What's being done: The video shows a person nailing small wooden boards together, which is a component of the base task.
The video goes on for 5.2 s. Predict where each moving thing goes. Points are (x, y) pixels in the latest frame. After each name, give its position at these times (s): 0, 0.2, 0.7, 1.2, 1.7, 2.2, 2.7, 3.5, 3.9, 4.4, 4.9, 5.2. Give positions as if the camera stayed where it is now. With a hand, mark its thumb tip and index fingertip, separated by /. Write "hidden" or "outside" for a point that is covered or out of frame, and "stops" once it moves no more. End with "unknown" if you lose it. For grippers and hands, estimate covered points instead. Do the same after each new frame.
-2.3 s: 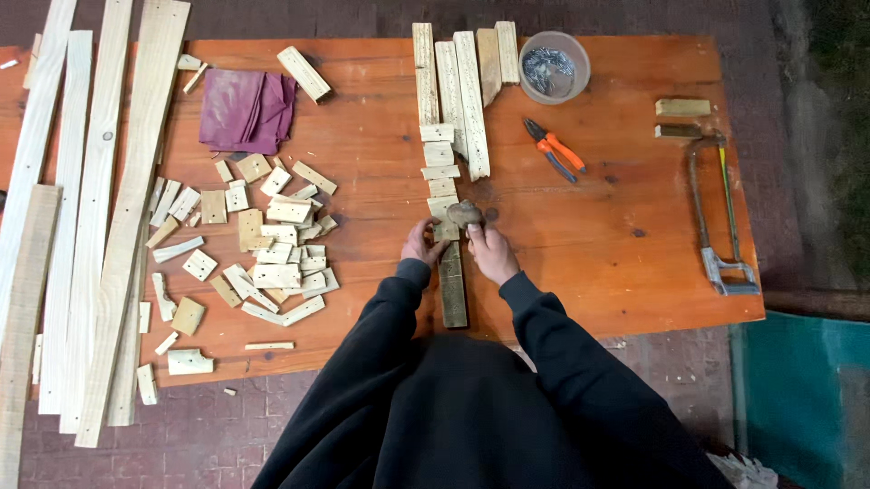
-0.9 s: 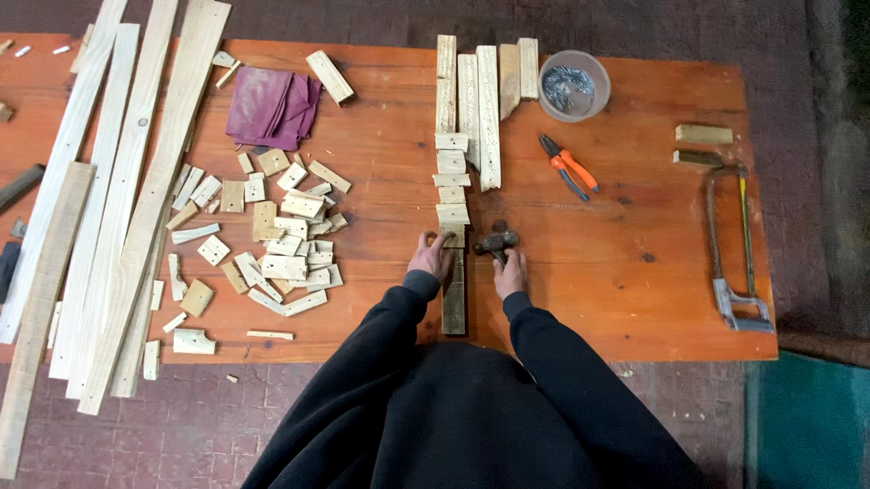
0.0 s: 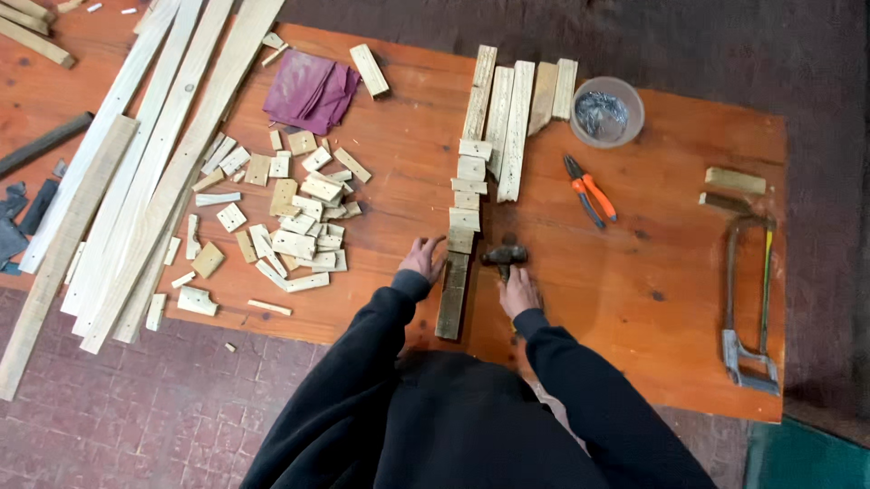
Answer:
small narrow wooden block: (325, 181) (325, 181) (325, 181) (325, 181) (346, 174) (405, 240) (453, 264) (457, 259) (456, 260) hidden hidden hidden
left hand: (444, 253)/(444, 236) (430, 246)/(428, 232) (335, 212)/(335, 204) (302, 203)/(303, 198) (313, 194)/(316, 192) (387, 243)/(390, 228) (435, 265)/(435, 254) (438, 263)/(437, 247) (434, 254)/(434, 247) (479, 228)/(478, 226) (548, 186)/(545, 186) (572, 160)/(568, 161)
right hand: (500, 281)/(512, 266) (489, 266)/(500, 258) (373, 205)/(377, 193) (340, 178)/(330, 162) (354, 183)/(358, 172) (414, 252)/(417, 237) (470, 274)/(473, 263) (471, 269)/(478, 253) (475, 279)/(489, 271) (521, 263)/(526, 263) (589, 182)/(588, 185) (609, 148)/(612, 149)

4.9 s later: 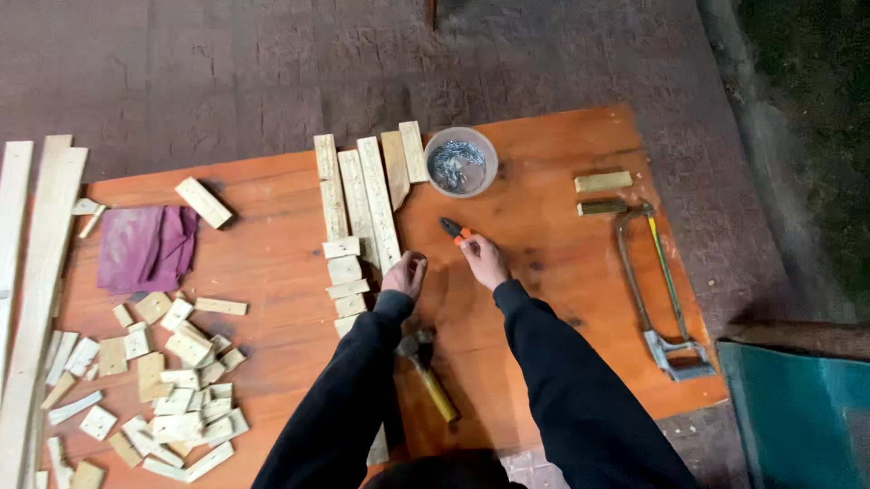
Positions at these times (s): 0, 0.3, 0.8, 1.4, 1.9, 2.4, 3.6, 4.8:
hammer with yellow handle: (428, 374) (428, 374) (428, 374) (428, 374) (428, 374) (428, 374) (428, 374) (415, 360)
small metal nail: hidden hidden hidden (462, 163) (426, 261) (367, 366) (354, 370) hidden
left hand: (424, 261)/(423, 259) (437, 225)/(436, 226) (437, 215)/(436, 217) (428, 217)/(429, 218) (425, 268)/(418, 266) (371, 365)/(367, 363) (362, 370)/(360, 363) (368, 366)/(366, 363)
right hand: (461, 243)/(464, 243) (470, 198)/(474, 197) (464, 181)/(463, 181) (462, 176)/(463, 176) (429, 262)/(431, 256) (368, 370)/(369, 365) (351, 378)/(361, 380) (410, 380)/(416, 377)

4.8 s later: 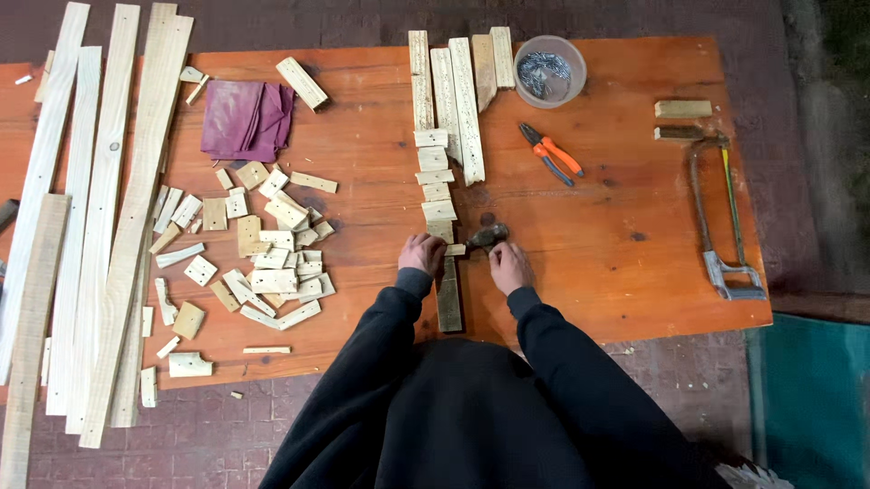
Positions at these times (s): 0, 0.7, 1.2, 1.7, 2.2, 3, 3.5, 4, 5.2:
hammer with yellow handle: (491, 244) (493, 245) (470, 246) (461, 245) (466, 242) (454, 247) (440, 269) (442, 266) (462, 249)
right hand: (490, 256)/(494, 256) (490, 253)/(500, 243) (472, 244)/(471, 256) (461, 243)/(463, 244) (470, 241)/(470, 250) (453, 243)/(463, 242) (433, 280)/(442, 267) (434, 273)/(446, 264) (460, 250)/(468, 243)

